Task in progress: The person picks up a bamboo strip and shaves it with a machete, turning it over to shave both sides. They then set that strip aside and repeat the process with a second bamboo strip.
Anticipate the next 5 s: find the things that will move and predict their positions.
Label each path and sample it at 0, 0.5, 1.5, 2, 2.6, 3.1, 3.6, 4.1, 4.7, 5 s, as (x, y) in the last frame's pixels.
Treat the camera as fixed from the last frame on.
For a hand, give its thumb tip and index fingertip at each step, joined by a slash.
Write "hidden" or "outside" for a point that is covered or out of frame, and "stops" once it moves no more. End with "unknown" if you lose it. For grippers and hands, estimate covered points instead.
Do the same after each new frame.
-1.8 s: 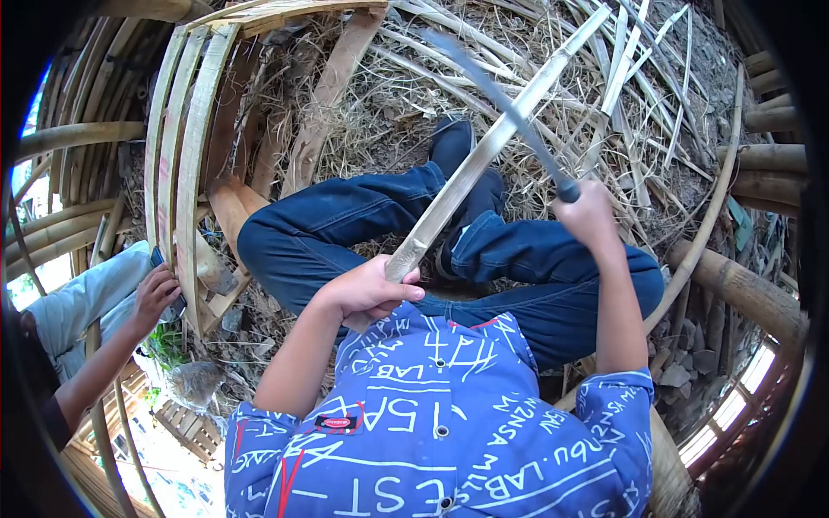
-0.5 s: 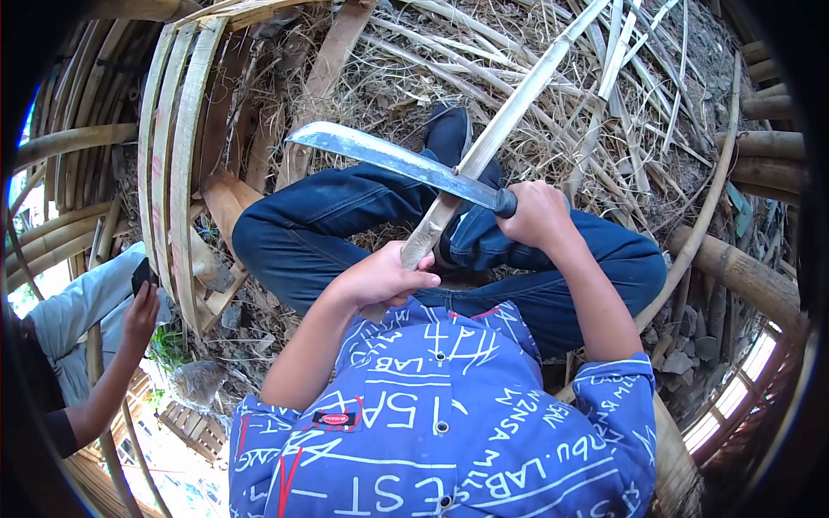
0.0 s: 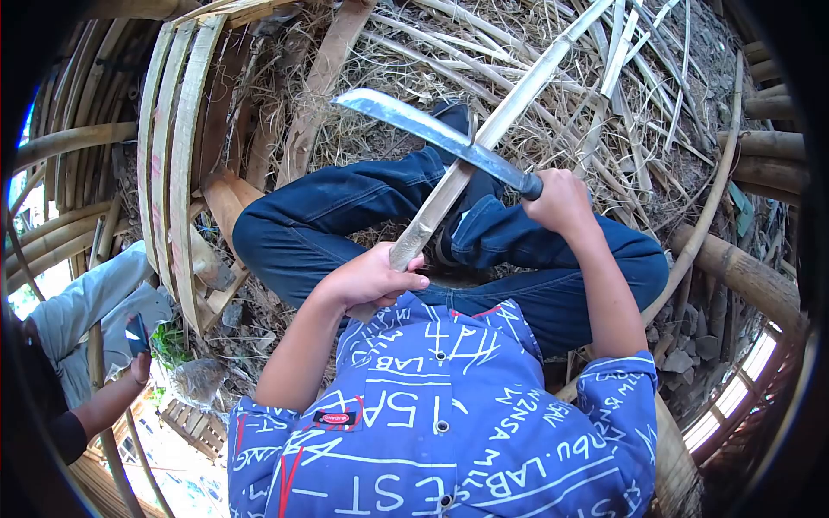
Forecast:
machete: (447, 137) (544, 91) (362, 225) (385, 226) (399, 198) (364, 207) (384, 156) (399, 143) (383, 150) (390, 154)
long bamboo strip: (492, 132) (478, 145) (483, 161) (487, 162) (466, 139) (468, 108) (512, 51) (539, 34) (566, 46) (567, 51)
left hand: (427, 284)/(409, 268) (397, 305)/(378, 292) (429, 301)/(408, 292) (430, 305)/(411, 294) (412, 297)/(391, 283) (418, 296)/(394, 276) (437, 273)/(417, 252) (452, 279)/(432, 256) (460, 273)/(438, 250) (464, 292)/(443, 261)
right hand: (528, 192)/(534, 187) (577, 167)/(583, 168) (471, 272)/(479, 266) (488, 265)/(497, 258) (500, 248)/(511, 237) (482, 241)/(495, 224) (505, 211)/(516, 194) (517, 233)/(526, 220) (519, 222)/(531, 205) (524, 217)/(535, 200)

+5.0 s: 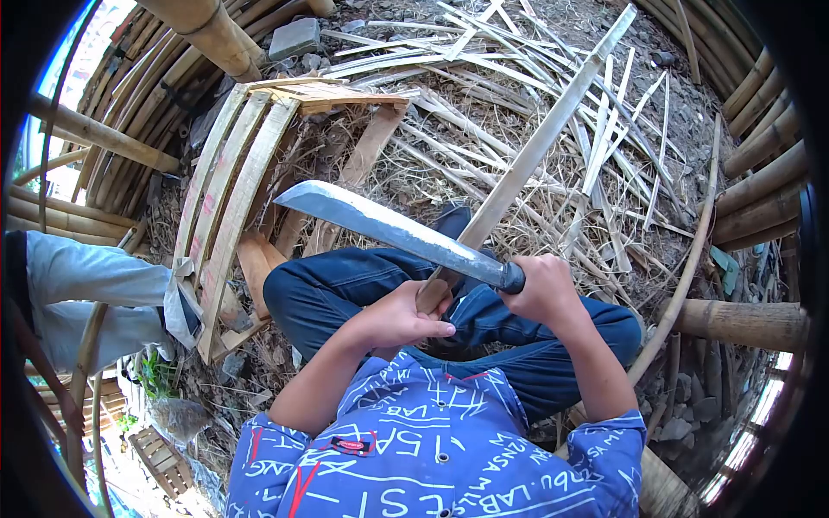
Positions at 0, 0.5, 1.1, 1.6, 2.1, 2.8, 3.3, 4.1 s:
machete: (408, 234) (418, 236) (462, 214) (460, 223) (475, 219) (562, 189) (412, 239) (464, 196)
long bamboo strip: (528, 159) (522, 168) (504, 177) (510, 182) (500, 184) (431, 183) (438, 174) (528, 193)
left hand: (455, 331)/(441, 310) (451, 336)/(437, 316) (432, 342)/(417, 322) (416, 350)/(404, 329) (405, 356)/(393, 333) (356, 355)/(343, 333) (407, 320)/(388, 306) (448, 349)/(437, 329)
right hand: (504, 285)/(513, 273) (514, 286)/(524, 274) (544, 267)/(551, 254) (547, 268)/(554, 253) (560, 263)/(568, 254) (607, 259)/(615, 254) (495, 302)/(503, 289) (534, 261)/(543, 255)

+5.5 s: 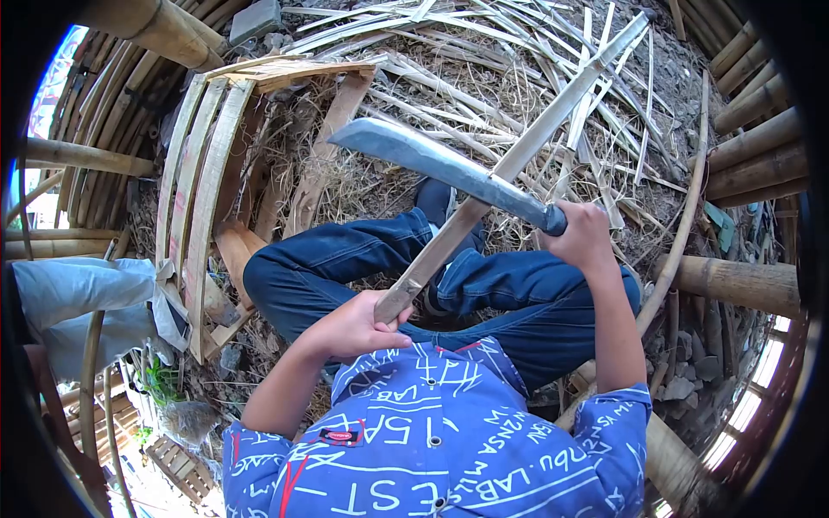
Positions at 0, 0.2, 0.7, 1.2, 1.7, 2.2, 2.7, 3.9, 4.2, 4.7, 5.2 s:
machete: (453, 170) (459, 180) (473, 197) (474, 201) (472, 178) (488, 191) (493, 198) (558, 148) (439, 158) (365, 215) (381, 206)
long bamboo strip: (516, 161) (514, 164) (502, 168) (499, 165) (503, 165) (494, 168) (496, 172) (335, 131) (445, 158) (475, 176) (471, 181)
left hand: (412, 345)/(399, 324) (401, 351)/(391, 330) (371, 358)/(361, 336) (366, 361)/(357, 340) (392, 356)/(381, 335) (355, 360)/(347, 337) (355, 356)/(346, 333) (320, 287)/(312, 270) (386, 273)/(390, 280) (428, 278)/(423, 289) (422, 278)/(425, 284)
right hand: (545, 225)/(552, 211) (553, 228)/(560, 214) (569, 238)/(578, 224) (568, 239)/(575, 227) (561, 227)/(571, 216) (582, 229)/(588, 211) (581, 236)/(588, 219) (600, 240)/(608, 235) (483, 260)/(488, 258) (442, 284)/(446, 276) (456, 270)/(463, 266)

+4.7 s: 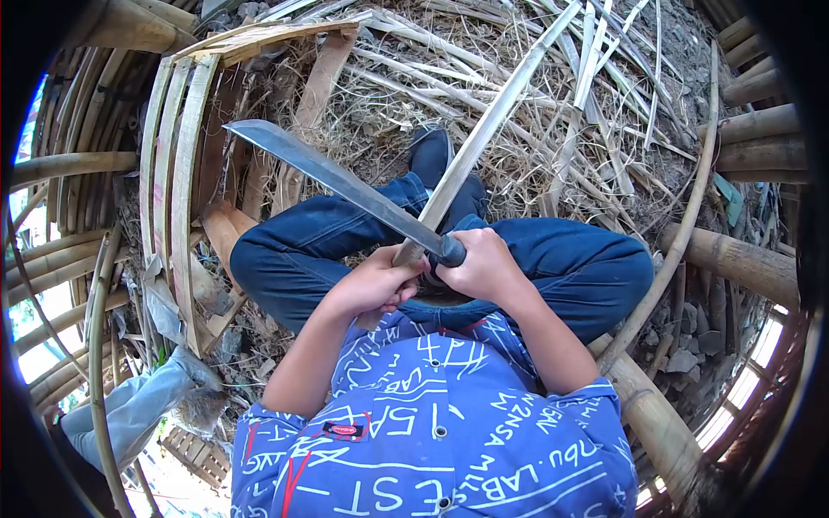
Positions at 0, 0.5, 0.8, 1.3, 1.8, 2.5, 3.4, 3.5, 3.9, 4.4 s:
machete: (352, 189) (370, 177) (379, 185) (477, 134) (583, 111) (428, 121) (444, 168) (445, 161) (574, 84) (403, 113)
long bamboo strip: (477, 140) (472, 145) (473, 147) (447, 153) (427, 150) (429, 159) (477, 164) (473, 162) (431, 164) (399, 127)
left hand: (427, 257)/(422, 269) (420, 257)/(423, 263) (420, 258)/(420, 267) (387, 273)/(386, 280) (358, 278)/(357, 285) (357, 303)/(359, 307) (347, 329)/(352, 337) (356, 326)/(360, 332) (344, 332)/(350, 332) (343, 287)/(343, 293)
right hand: (442, 263)/(447, 253) (457, 245)/(465, 240) (469, 238)/(477, 232) (532, 202)/(540, 202) (555, 187)/(558, 198) (504, 192)/(510, 182) (547, 201)/(555, 188) (546, 199)/(555, 187) (610, 167)/(616, 160) (520, 191)/(528, 177)

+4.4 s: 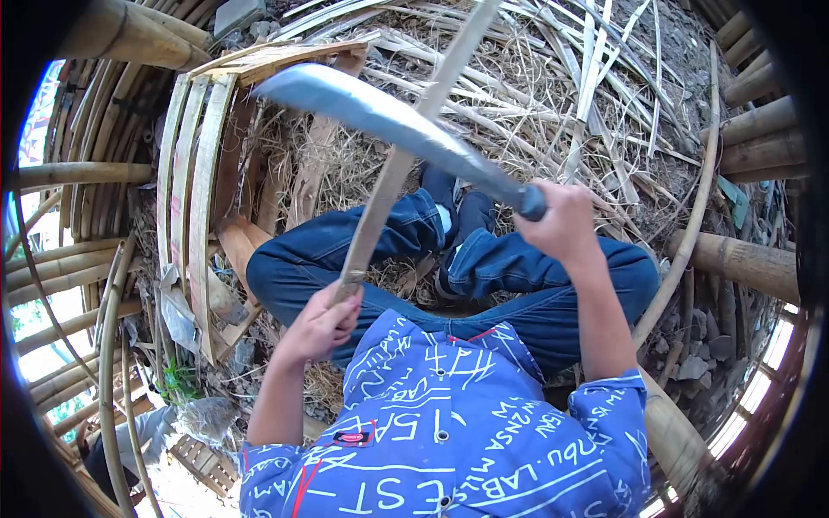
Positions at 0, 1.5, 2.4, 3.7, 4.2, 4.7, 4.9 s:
machete: (412, 132) (492, 140) (661, 191) (398, 198) (519, 119) (363, 231) (366, 231)
long bamboo strip: (408, 145) (516, 173) (417, 129) (486, 160) (476, 176) stops
left hand: (357, 296)/(356, 301) (384, 332)/(383, 340) (355, 279)/(353, 288) (433, 274)/(433, 279) (415, 302)/(412, 306) (420, 292)/(425, 288) (422, 290)/(427, 289)
right hand: (524, 203)/(531, 190) (579, 202)/(588, 192) (648, 215)/(651, 221) (482, 255)/(488, 250) (557, 189)/(563, 191) (461, 284)/(470, 274) (462, 278)/(471, 270)

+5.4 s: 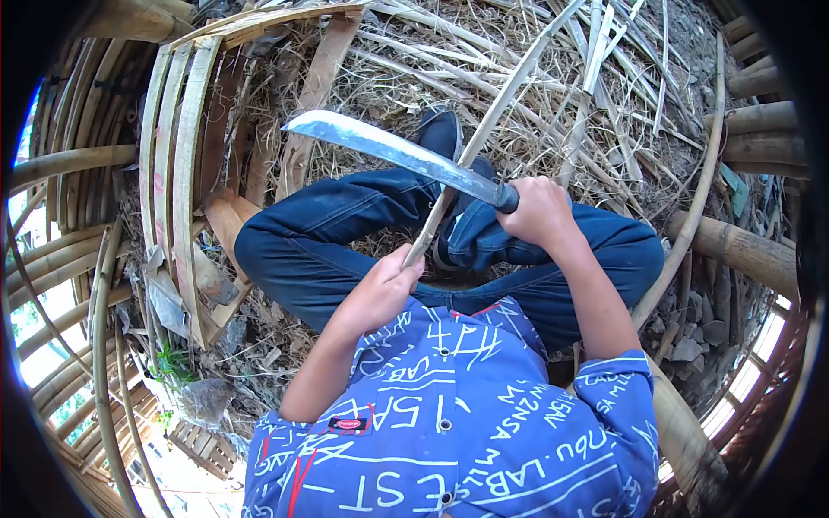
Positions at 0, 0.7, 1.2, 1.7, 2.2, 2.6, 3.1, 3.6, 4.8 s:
machete: (412, 158) (587, 75) (362, 209) (354, 222) (383, 191) (501, 96) (442, 114) (512, 81) (577, 70)
long bamboo strip: (481, 136) (467, 139) (474, 138) (477, 147) (476, 145) (468, 143) (459, 139) (460, 149) (430, 166)
left hand: (423, 258)/(419, 267) (396, 277)/(394, 280) (412, 267)/(410, 273) (419, 277)/(413, 288) (414, 277)/(409, 289) (405, 275)/(402, 283) (385, 281)/(383, 287) (360, 312)/(359, 319) (319, 340)/(319, 346)
right hand: (502, 205)/(511, 200) (589, 149)/(593, 158) (462, 264)/(470, 252) (455, 268)/(465, 258) (480, 240)/(490, 234) (547, 167)/(557, 169) (515, 180)/(521, 176) (568, 134)/(574, 133) (600, 126)/(604, 127)

